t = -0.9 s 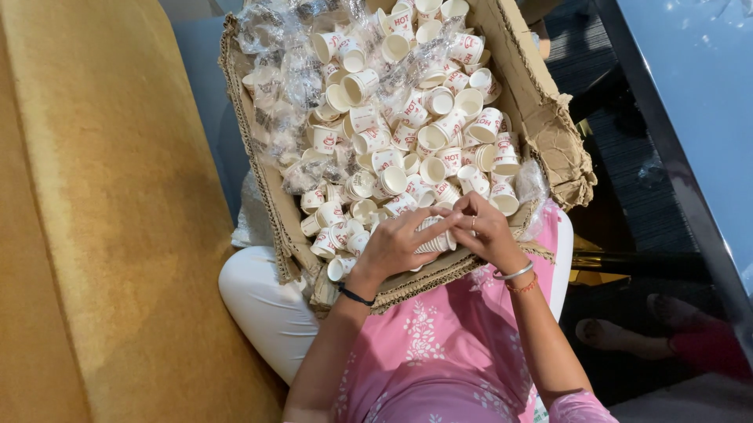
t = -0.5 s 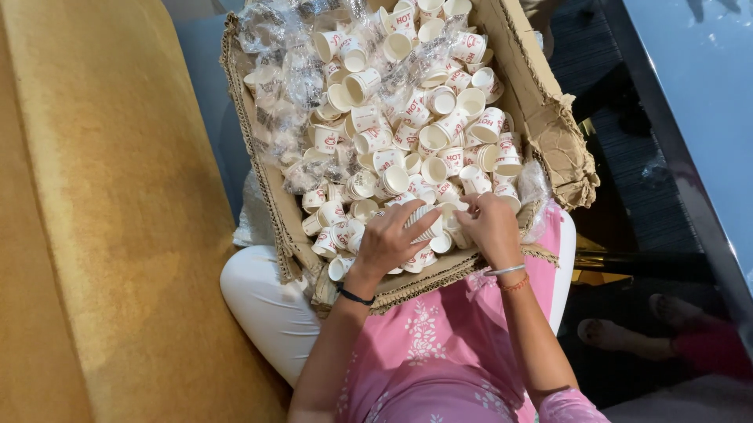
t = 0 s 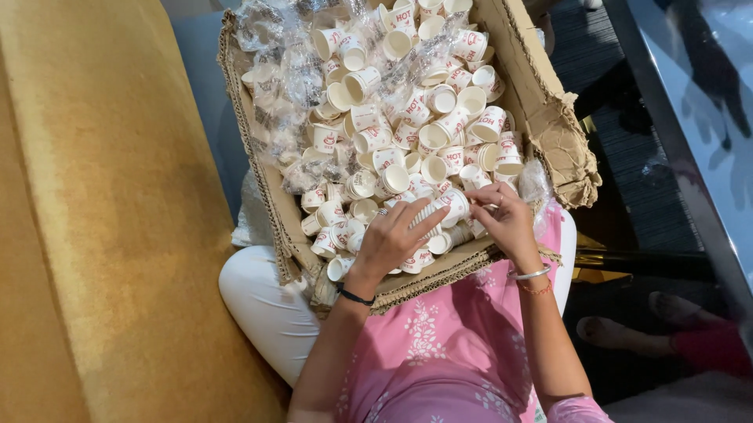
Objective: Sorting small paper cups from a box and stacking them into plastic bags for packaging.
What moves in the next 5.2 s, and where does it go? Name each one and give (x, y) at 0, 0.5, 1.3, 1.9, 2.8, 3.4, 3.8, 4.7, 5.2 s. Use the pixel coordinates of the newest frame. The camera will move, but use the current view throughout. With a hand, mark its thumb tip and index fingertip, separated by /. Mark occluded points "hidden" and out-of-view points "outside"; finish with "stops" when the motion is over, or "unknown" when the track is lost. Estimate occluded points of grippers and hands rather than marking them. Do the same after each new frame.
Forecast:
stack of nested paper cups: (426, 217) (424, 221) (436, 231) (416, 213) (436, 224) (443, 228) (435, 223) (425, 206) (413, 202)
white paper cup with red print: (454, 204) (463, 220) (455, 232) hidden hidden hidden hidden hidden hidden
white paper cup with red print: (474, 179) (474, 179) (474, 179) (474, 179) (474, 179) (474, 179) (472, 179) (480, 203) (461, 213)
left hand: (425, 238)/(446, 205) (426, 241)/(445, 204) (434, 241)/(464, 220) (420, 230)/(429, 193) (423, 227)/(459, 214) (422, 224)/(467, 217) (417, 221)/(457, 207) (414, 216)/(443, 195) (411, 211)/(420, 192)
right hand: (473, 206)/(469, 189) (481, 210)/(475, 204) (464, 217)/(464, 213) (472, 207)/(474, 194) (482, 211)/(479, 211) (472, 217)/(471, 212) (465, 198)/(481, 159) (481, 200)/(480, 168) (473, 212)/(456, 194)

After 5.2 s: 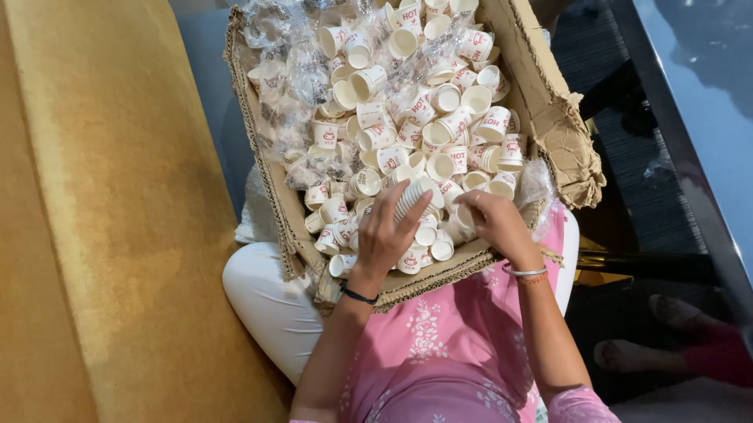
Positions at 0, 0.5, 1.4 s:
left hand: (414, 210)/(423, 191) (418, 215)/(450, 202) (424, 228)/(437, 197)
right hand: (475, 212)/(459, 194) (460, 200)/(458, 187) (463, 219)/(465, 187)

